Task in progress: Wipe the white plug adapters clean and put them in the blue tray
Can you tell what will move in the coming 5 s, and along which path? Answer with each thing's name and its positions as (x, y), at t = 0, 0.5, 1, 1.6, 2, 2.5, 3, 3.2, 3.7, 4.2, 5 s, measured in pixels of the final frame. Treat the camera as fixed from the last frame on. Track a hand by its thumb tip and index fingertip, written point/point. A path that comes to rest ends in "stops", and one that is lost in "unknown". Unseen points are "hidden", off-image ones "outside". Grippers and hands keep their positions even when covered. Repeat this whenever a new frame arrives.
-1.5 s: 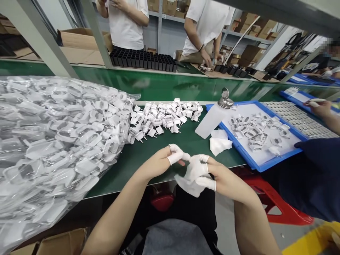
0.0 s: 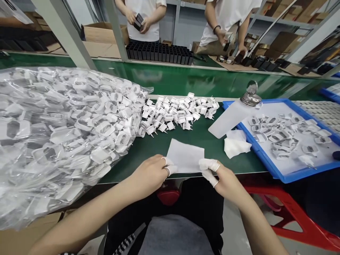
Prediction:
white wiping cloth: (185, 157) (188, 153) (188, 150) (181, 181) (188, 186) (200, 171) (208, 164) (263, 138) (270, 97) (263, 96) (262, 99)
left hand: (163, 168)/(175, 170) (172, 153)/(173, 144) (183, 168)/(180, 157) (176, 170)/(180, 161) (199, 200)/(202, 186) (189, 173)/(199, 172) (204, 180)/(210, 177) (190, 172)/(199, 168) (167, 135)/(162, 139) (181, 125)/(179, 123) (184, 131)/(186, 127)
right hand: (205, 171)/(197, 168) (203, 156)/(201, 146) (193, 161)/(194, 146) (187, 192)/(185, 191) (192, 193)/(182, 186) (207, 168)/(197, 159) (207, 158)/(198, 153) (254, 132)/(248, 129) (261, 96)/(257, 103) (257, 92)/(249, 94) (255, 94)/(248, 96)

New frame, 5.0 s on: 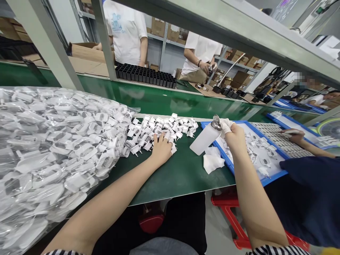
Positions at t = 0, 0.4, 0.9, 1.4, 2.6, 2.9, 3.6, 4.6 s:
white wiping cloth: (225, 125) (226, 124) (225, 126) (226, 125) (226, 125) (227, 124) (228, 124) (167, 170)
white plug adapter: hidden (175, 147) (157, 170) (153, 170) (151, 169) (149, 167) (148, 166) (163, 163)
left hand: (168, 149)/(170, 146) (169, 149)/(172, 147) (161, 177)/(158, 163) (151, 165)/(151, 161) (148, 163)/(149, 160) (145, 162)/(146, 159) (144, 162)/(145, 158) (163, 167)/(160, 161)
right hand: (221, 122)/(216, 122) (221, 122)/(217, 121) (221, 123)/(216, 123) (221, 122)/(216, 122) (222, 122)/(217, 122) (222, 122)/(217, 122) (224, 121)/(219, 120) (166, 174)/(159, 164)

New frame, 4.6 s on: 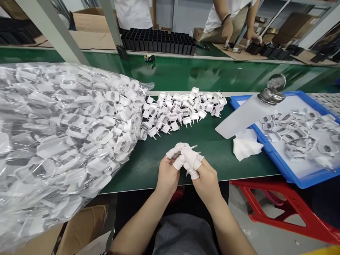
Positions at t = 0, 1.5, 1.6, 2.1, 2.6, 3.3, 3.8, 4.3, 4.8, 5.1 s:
white wiping cloth: (191, 157) (200, 169) (200, 167) (213, 174) (213, 196) (208, 190) (208, 176) (218, 181) (212, 199) (219, 198)
white plug adapter: (185, 149) (192, 161) (192, 166) (196, 171) (198, 181) (200, 184) (195, 178) (191, 172) (193, 189) (197, 192)
left hand: (187, 155)/(182, 146) (192, 168)/(185, 155) (193, 169)/(186, 157) (196, 179)/(187, 159) (190, 179)/(190, 170) (199, 194)/(199, 171) (194, 187)/(193, 167) (193, 183)/(185, 163) (193, 194)/(194, 193) (198, 204)/(200, 179)
right hand: (189, 162)/(180, 150) (194, 171)/(186, 162) (194, 171)/(186, 161) (212, 170)/(202, 163) (209, 199)/(194, 194) (201, 192)/(196, 175) (203, 176)/(197, 162) (212, 184)/(208, 171) (213, 212)/(198, 199) (216, 204)/(203, 194)

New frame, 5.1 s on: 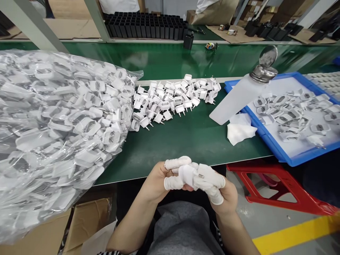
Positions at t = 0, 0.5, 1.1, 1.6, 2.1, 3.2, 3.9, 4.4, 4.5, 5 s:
white wiping cloth: (208, 178) (213, 183) (207, 176) (198, 175) (222, 167) (199, 187) (294, 124) (227, 159) (200, 162) (194, 166)
white plug adapter: (186, 174) (188, 168) (188, 164) (188, 169) (184, 165) (191, 170) (292, 122) hidden hidden hidden
white plug adapter: hidden hidden hidden hidden hidden hidden hidden (163, 137) (171, 139) (177, 155)
left hand: (187, 185)/(190, 162) (190, 179)/(185, 157) (185, 174)/(185, 166) (185, 177)/(184, 166) (185, 177)/(176, 156) (187, 164)/(189, 161) (145, 127)/(147, 127) (156, 136)/(157, 131) (164, 139)/(165, 131) (178, 164)/(173, 143)
right hand: (206, 183)/(193, 176) (203, 188)/(201, 174) (197, 178)/(198, 164) (193, 177)/(190, 162) (216, 172)/(212, 163) (197, 195)/(182, 194) (281, 118)/(269, 117) (222, 159)/(219, 146) (197, 165)/(194, 151) (187, 166)/(183, 157)

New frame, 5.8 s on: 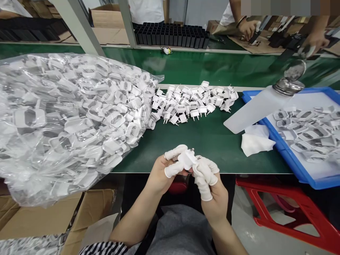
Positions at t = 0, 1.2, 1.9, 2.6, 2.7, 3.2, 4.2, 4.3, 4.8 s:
white wiping cloth: (205, 171) (207, 182) (205, 180) (207, 187) (206, 184) (216, 178) (217, 195) (217, 188) (220, 189)
white plug adapter: (188, 159) (187, 170) (194, 178) (200, 200) (202, 195) (199, 178) (200, 182) (199, 179) (196, 178)
left hand: (187, 165)/(186, 148) (182, 179)/(181, 160) (195, 187)/(198, 173) (201, 199)/(206, 192) (201, 201)/(206, 187) (197, 187)/(200, 167) (201, 192)/(196, 167) (200, 191)/(196, 169) (198, 184)/(194, 165)
right hand: (198, 174)/(195, 161) (200, 186)/(197, 178) (201, 188)/(195, 198) (214, 192)/(201, 202) (215, 190)/(201, 202) (223, 182)/(213, 191) (204, 199)/(199, 182) (208, 195)/(205, 185) (217, 196)/(211, 187)

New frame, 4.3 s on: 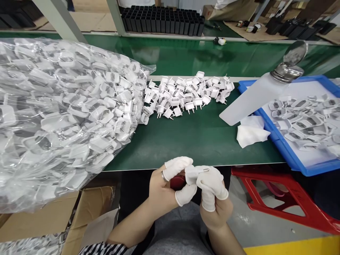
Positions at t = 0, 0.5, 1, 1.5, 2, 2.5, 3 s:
white wiping cloth: (211, 182) (214, 183) (209, 180) (205, 177) (206, 179) (201, 176) (217, 168)
white plug adapter: (193, 174) (190, 173) (189, 173) (189, 182) (188, 179) (187, 166) (190, 164)
left hand: (194, 185)/(190, 164) (192, 179)/(187, 160) (191, 182)/(185, 163) (188, 186)/(193, 184) (189, 189)/(195, 168) (193, 178)/(183, 156) (191, 174)/(187, 154)
right hand: (203, 189)/(199, 180) (212, 190)/(205, 182) (203, 185)/(197, 175) (208, 185)/(199, 192) (208, 195)/(197, 198) (198, 183)/(191, 172) (220, 168)/(208, 162)

